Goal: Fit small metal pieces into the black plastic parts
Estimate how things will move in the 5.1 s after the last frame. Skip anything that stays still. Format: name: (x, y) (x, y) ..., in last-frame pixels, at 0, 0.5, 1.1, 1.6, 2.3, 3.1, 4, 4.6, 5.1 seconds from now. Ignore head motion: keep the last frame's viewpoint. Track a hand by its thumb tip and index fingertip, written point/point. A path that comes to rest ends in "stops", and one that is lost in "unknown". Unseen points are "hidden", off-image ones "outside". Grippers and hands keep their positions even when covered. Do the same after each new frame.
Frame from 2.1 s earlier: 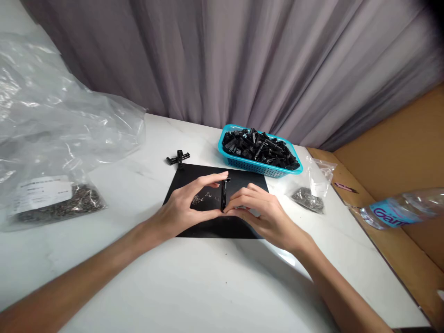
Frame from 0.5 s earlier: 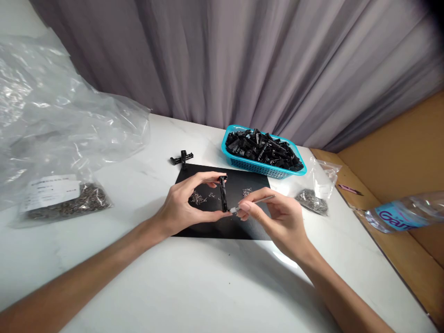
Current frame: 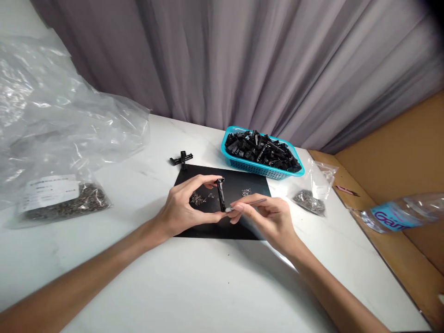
black plastic part: (183, 156) (183, 156) (183, 156) (180, 157) (183, 155) (223, 189) (223, 185) (218, 187) (218, 184)
left hand: (223, 209)/(221, 179) (224, 210)/(222, 178) (207, 177)/(207, 171) (183, 165)/(185, 156) (181, 160)/(181, 158) (221, 184)/(218, 181) (219, 180)/(216, 173) (215, 175)/(210, 180) (215, 173)/(226, 177)
right hand: (238, 206)/(233, 210) (257, 186)/(246, 201) (274, 154)/(271, 155) (224, 206)/(216, 195) (231, 201)/(227, 202) (232, 199)/(228, 195) (233, 196)/(232, 198) (236, 191)/(233, 190) (239, 190)/(238, 191)

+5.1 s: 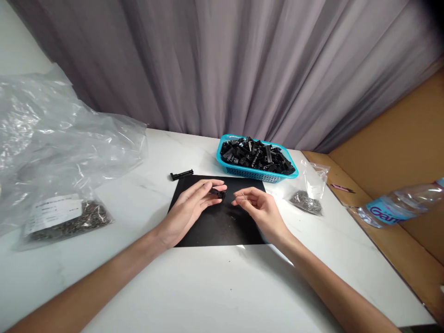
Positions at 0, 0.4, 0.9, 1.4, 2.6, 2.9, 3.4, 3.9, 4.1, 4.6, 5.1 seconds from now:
black plastic part: (215, 193) (216, 191) (220, 201) (221, 204) (220, 207) (222, 212) (216, 199) (216, 201) (216, 202) (214, 203) (212, 205)
thin metal hand tool: hidden hidden hidden hidden hidden hidden hidden (235, 210) (230, 212) (228, 213) (226, 215)
left hand: (213, 183)/(223, 185) (226, 212)/(224, 206) (228, 217)/(223, 188) (224, 215)/(228, 189) (220, 216)/(227, 192) (221, 218)/(230, 197) (225, 214)/(221, 185) (223, 215)/(220, 189) (223, 216)/(221, 189) (218, 215)/(220, 189) (215, 216)/(218, 191)
right hand: (236, 197)/(237, 198) (237, 197)/(237, 202) (229, 208)/(233, 210) (223, 218)/(225, 219) (226, 222)/(227, 224) (223, 226)/(229, 227) (245, 196)/(238, 208) (241, 200)/(242, 208) (237, 204)/(237, 210) (235, 208)/(232, 213) (233, 212)/(229, 216)

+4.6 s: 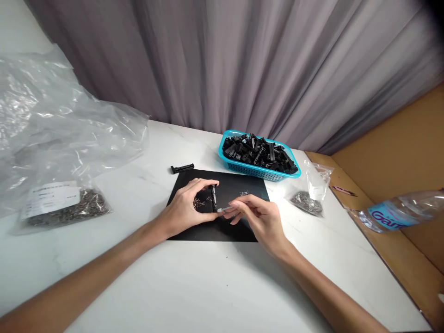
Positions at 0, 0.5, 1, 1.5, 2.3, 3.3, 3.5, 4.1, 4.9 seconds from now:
black plastic part: (214, 198) (213, 200) (213, 195) (212, 197) (220, 205) (226, 211) stops
left hand: (217, 211)/(220, 185) (214, 211)/(218, 186) (223, 210)/(219, 184) (220, 210)/(216, 185) (227, 223)/(227, 190) (233, 233)/(227, 199) (233, 234)/(227, 200) (232, 233)/(228, 203) (231, 231)/(229, 200)
right hand: (235, 204)/(232, 209) (233, 208)/(228, 212) (245, 198)/(240, 211) (236, 219)/(230, 217) (241, 203)/(237, 205) (236, 198)/(232, 198) (231, 200)/(229, 201) (233, 203)/(227, 204) (234, 201)/(231, 201)

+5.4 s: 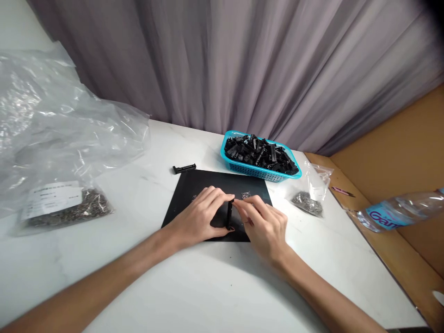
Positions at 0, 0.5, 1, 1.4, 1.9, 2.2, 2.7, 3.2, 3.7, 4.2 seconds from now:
black plastic part: (230, 215) (228, 213) (229, 210) (229, 212) (229, 216) (228, 218) (228, 214) (227, 216) (225, 206) hidden
left hand: (231, 225)/(236, 200) (234, 230)/(232, 199) (235, 228)/(230, 199) (235, 230)/(233, 201) (233, 232)/(234, 204) (232, 234)/(231, 208) (233, 232)/(232, 203) (232, 232)/(231, 205) (231, 221)/(230, 193) (215, 192)/(211, 168)
right hand: (244, 203)/(238, 203) (240, 205)/(230, 200) (240, 199)/(232, 197) (237, 197)/(234, 199) (235, 202)/(235, 205) (233, 202)/(237, 209) (253, 190)/(244, 199) (246, 195)/(235, 202) (266, 183)/(256, 200) (247, 183)/(244, 182)

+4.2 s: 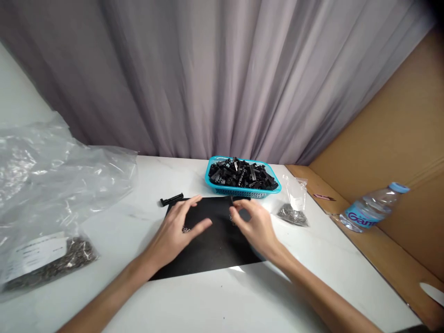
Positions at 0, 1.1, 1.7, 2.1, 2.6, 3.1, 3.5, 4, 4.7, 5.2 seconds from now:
black plastic part: (171, 200) (185, 198) (201, 214) (205, 216) (199, 214) (193, 213) (193, 214) (193, 214) (203, 223) (200, 223)
left hand: (205, 221)/(201, 198) (194, 200)/(189, 202) (203, 206)/(202, 201) (201, 203)/(203, 205) (201, 204)/(199, 204) (206, 213)/(203, 205) (207, 215)/(204, 207) (208, 215)/(206, 206) (205, 237)/(212, 240) (200, 239)/(208, 240)
right hand: (234, 208)/(232, 207) (244, 218)/(237, 217) (244, 214)/(242, 217) (238, 222)/(230, 221) (242, 227)/(231, 224) (222, 239)/(205, 229) (222, 234)/(217, 239) (225, 230)/(204, 224) (236, 219)/(229, 216) (235, 221)/(227, 222)

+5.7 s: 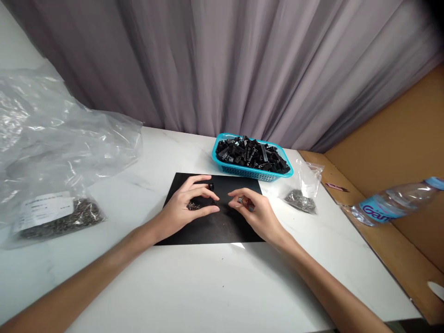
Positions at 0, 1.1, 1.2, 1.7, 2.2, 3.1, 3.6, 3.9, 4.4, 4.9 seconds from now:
black plastic part: (210, 190) (216, 204) (216, 205) (215, 204) (218, 206) (223, 215) stops
left hand: (219, 208)/(218, 201) (220, 218)/(219, 190) (220, 219)/(219, 191) (218, 218)/(219, 193) (221, 221)/(220, 185) (226, 230)/(227, 201) stops
right hand: (234, 203)/(229, 200) (228, 208)/(224, 206) (228, 208)/(226, 206) (225, 212)/(225, 214) (227, 210)/(229, 207) (233, 203)/(225, 204) (231, 206)/(226, 208) (230, 207)/(223, 211) (232, 202)/(229, 203) (229, 204)/(225, 206)

